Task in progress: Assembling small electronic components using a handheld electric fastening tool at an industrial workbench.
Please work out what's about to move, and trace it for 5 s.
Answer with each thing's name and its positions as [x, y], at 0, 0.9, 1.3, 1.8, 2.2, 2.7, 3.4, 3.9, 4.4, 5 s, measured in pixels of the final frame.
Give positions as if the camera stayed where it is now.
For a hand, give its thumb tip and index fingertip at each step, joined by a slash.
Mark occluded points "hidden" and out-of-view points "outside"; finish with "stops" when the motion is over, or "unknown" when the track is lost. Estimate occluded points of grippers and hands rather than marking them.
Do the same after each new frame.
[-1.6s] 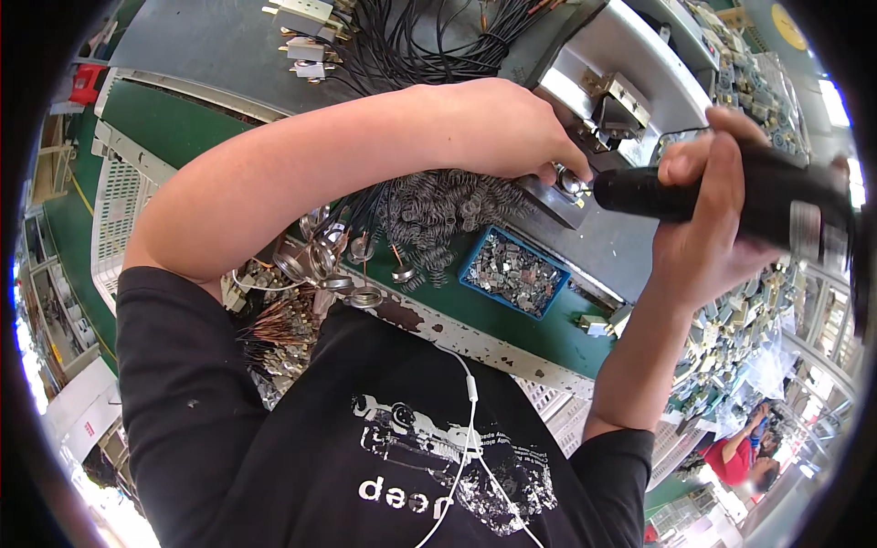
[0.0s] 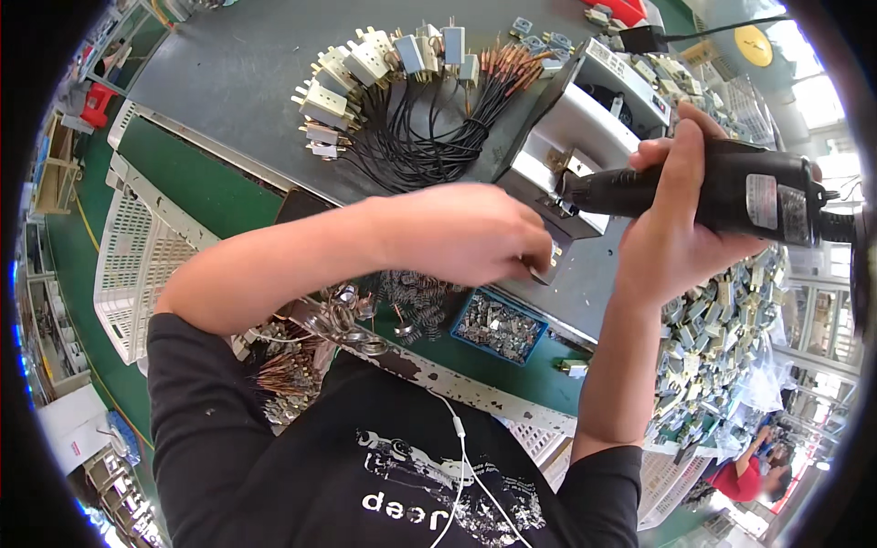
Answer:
black electric screwdriver: [706, 189] [719, 252] [693, 226] [675, 183] [659, 203] [643, 211] [727, 229] [693, 181] stops
grey and cream thermostat switch body: [545, 255] [538, 249] [538, 252] [541, 249] [540, 251] [540, 251] [531, 260] [336, 102] [348, 107] [348, 107]
left hand: [523, 279]/[526, 270] [510, 247]/[515, 242] [508, 250]/[512, 246] [513, 248]/[518, 236] [515, 253]/[512, 230] [517, 250]/[519, 227] [508, 268]/[532, 253] [336, 131]/[318, 75] [360, 140]/[370, 104] [311, 210]/[315, 182]
right hand: [681, 126]/[780, 145] [703, 188]/[760, 181] [650, 170]/[766, 183] [626, 135]/[701, 139] [600, 162]/[717, 115] [576, 163]/[702, 111] [742, 197]/[775, 187] [664, 286]/[667, 248] [638, 288]/[652, 265] [641, 285]/[652, 264]

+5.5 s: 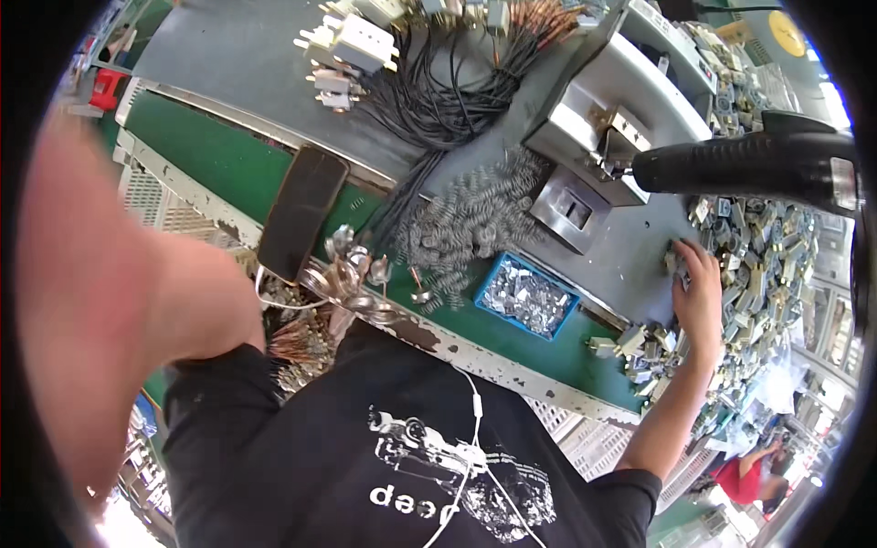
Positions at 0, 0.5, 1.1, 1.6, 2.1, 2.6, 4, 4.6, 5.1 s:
grey and cream thermostat switch body: [678, 264] [627, 255] [613, 231] [569, 206] [581, 216] stops
round metal capsule with black lead: hidden hidden hidden hidden hidden hidden [595, 287] [600, 253] [619, 242]
small coil spring: hidden hidden [516, 118] [473, 114] [420, 152] hidden hidden hidden hidden
left hand: [413, 38]/[439, 1] [520, 103]/[527, 92] [522, 138]/[532, 116] [482, 132]/[489, 112] [421, 166]/[434, 155] [490, 171]/[510, 156] [569, 221]/[581, 206] [547, 228]/[550, 213] [557, 252]/[555, 242]
right hand: [679, 285]/[680, 250] [621, 276]/[649, 236] [609, 250]/[645, 205] [584, 231]/[587, 209] [413, 257]/[434, 256] [515, 260]/[522, 246] [578, 295]/[602, 268] [604, 255]/[589, 224] [632, 252]/[623, 217]

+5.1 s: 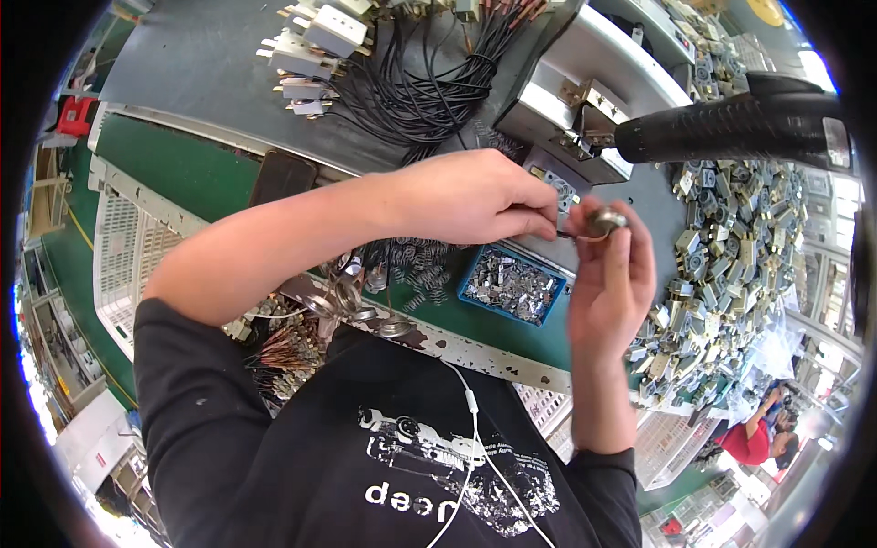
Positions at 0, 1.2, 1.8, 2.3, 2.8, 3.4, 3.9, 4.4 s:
black electric screwdriver: [733, 130] [733, 130] [732, 128] [761, 162] [749, 140] [737, 97] [738, 189] [723, 193]
round metal capsule with black lead: [603, 222] [565, 216] [549, 191] stops
left hand: [538, 239]/[535, 227] [538, 229]/[568, 206] [528, 194]/[550, 177] stops
right hand: [617, 232]/[605, 195] [724, 234]/[732, 194] [705, 75]/[771, 65] [820, 130]/[795, 97] unknown

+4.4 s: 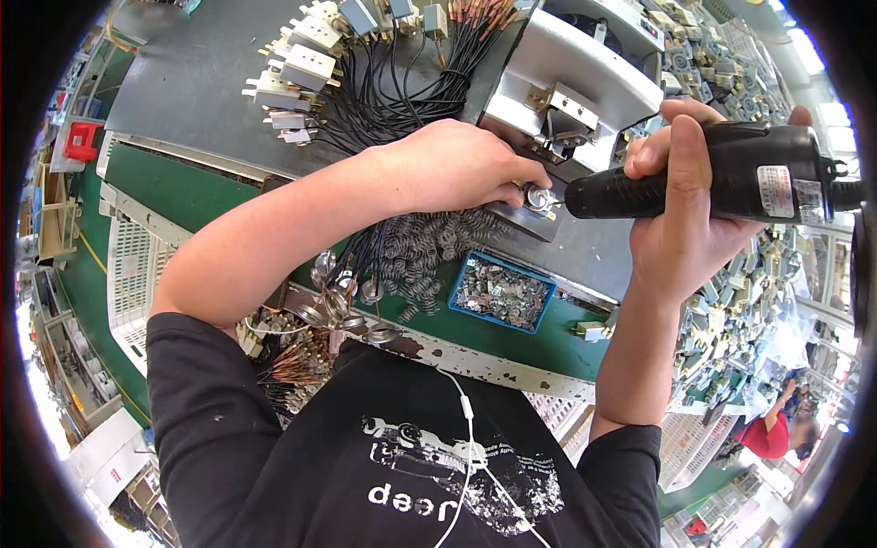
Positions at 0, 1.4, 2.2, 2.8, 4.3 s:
black electric screwdriver: [699, 175] [747, 217] [719, 123] [695, 56] [703, 170]
left hand: [512, 203]/[532, 183] [488, 296]/[485, 292] [508, 303]/[513, 301] [509, 199]/[510, 186] [527, 214]/[512, 195]
right hand: [675, 120]/[770, 102] [810, 161]/[787, 120] [705, 48]/[799, 73] [636, 10]/outside [683, 104]/[781, 82]

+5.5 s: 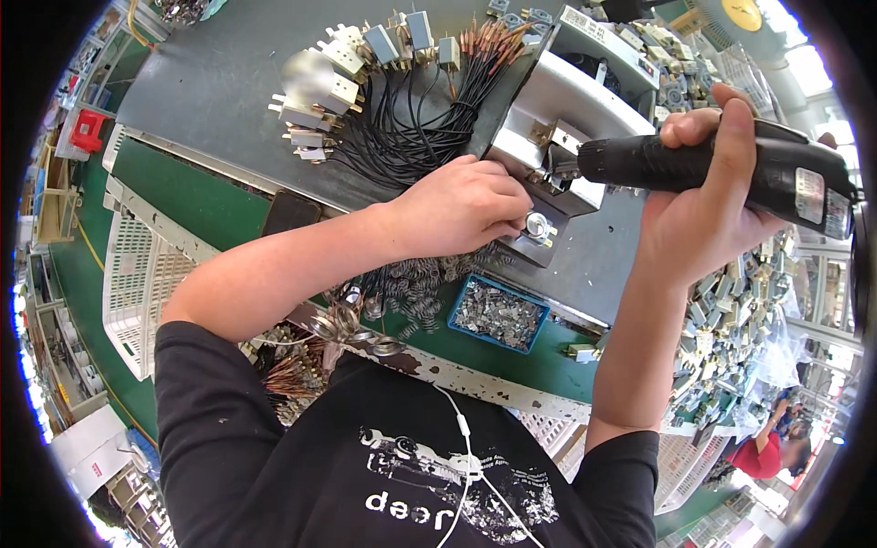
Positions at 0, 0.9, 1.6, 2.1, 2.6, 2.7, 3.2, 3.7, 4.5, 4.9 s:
black electric screwdriver: [715, 164] [682, 92] [682, 96] [673, 165] [660, 156] [657, 152] [647, 152] [640, 147] [722, 159] [722, 159]
grey and cream thermostat switch body: [539, 229] [541, 231] [536, 227] [537, 230] [537, 230] [537, 229] [539, 232] [539, 230] [530, 230] [525, 216]
round metal capsule with black lead: [537, 226] [540, 228] [534, 223] [535, 227] [535, 227] [535, 226] [536, 229] [536, 228] [526, 217] [523, 210]
left hand: [510, 232]/[511, 221] [513, 236]/[514, 224] [508, 232]/[508, 225] [506, 232]/[512, 226] [506, 233]/[512, 225] [507, 234]/[510, 224] [510, 234]/[504, 208] [510, 229]/[510, 204] [481, 233]/[547, 242] [481, 213]/[545, 214]
right hand: [728, 108]/[778, 105] [642, 89]/outside [622, 61]/[671, 30] [635, 123]/[753, 94] [604, 117]/[728, 75] [603, 113]/[720, 68] [572, 128]/[704, 59] [583, 129]/[703, 58] [681, 291]/[702, 250] [530, 282]/[513, 255]

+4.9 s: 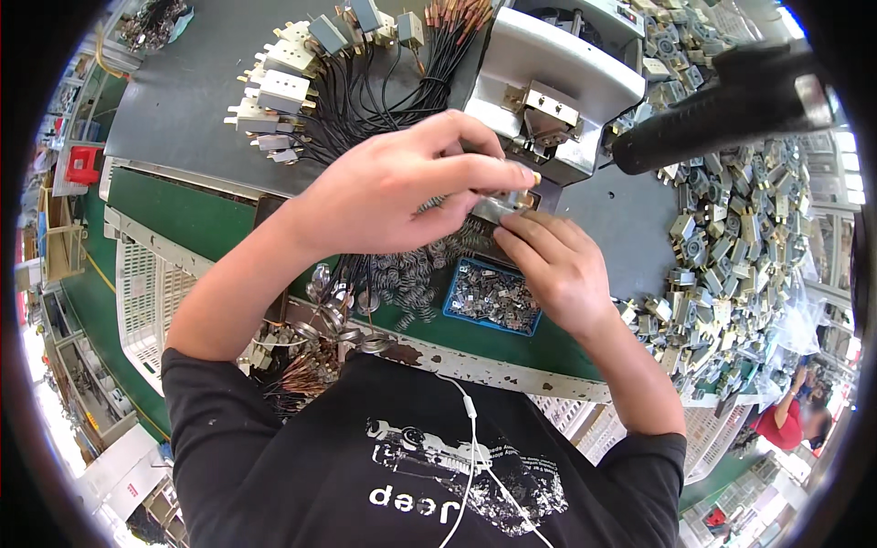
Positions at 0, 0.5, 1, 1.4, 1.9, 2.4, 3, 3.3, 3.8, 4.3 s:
grey and cream thermostat switch body: [510, 192] [512, 212] [509, 225] [478, 127] [474, 173] [513, 207] [291, 100] hidden hidden hidden
left hand: [458, 194]/[525, 188] [482, 222]/[528, 221] [488, 234]/[522, 227] [453, 168]/[480, 113] [454, 197]/[488, 144] [480, 226]/[504, 201] [321, 134]/[343, 98] [371, 48]/[382, 25] [320, 230]/[316, 211] [313, 197]/[318, 178]
right hand: [526, 261]/[503, 235] [538, 266]/[510, 245] [696, 205]/[700, 193] [684, 55]/[699, 28] [619, 19]/outside [705, 92]/[723, 64] [680, 249]/[715, 218] [443, 317]/[390, 291] [489, 346]/[448, 314] [692, 290]/[699, 267]

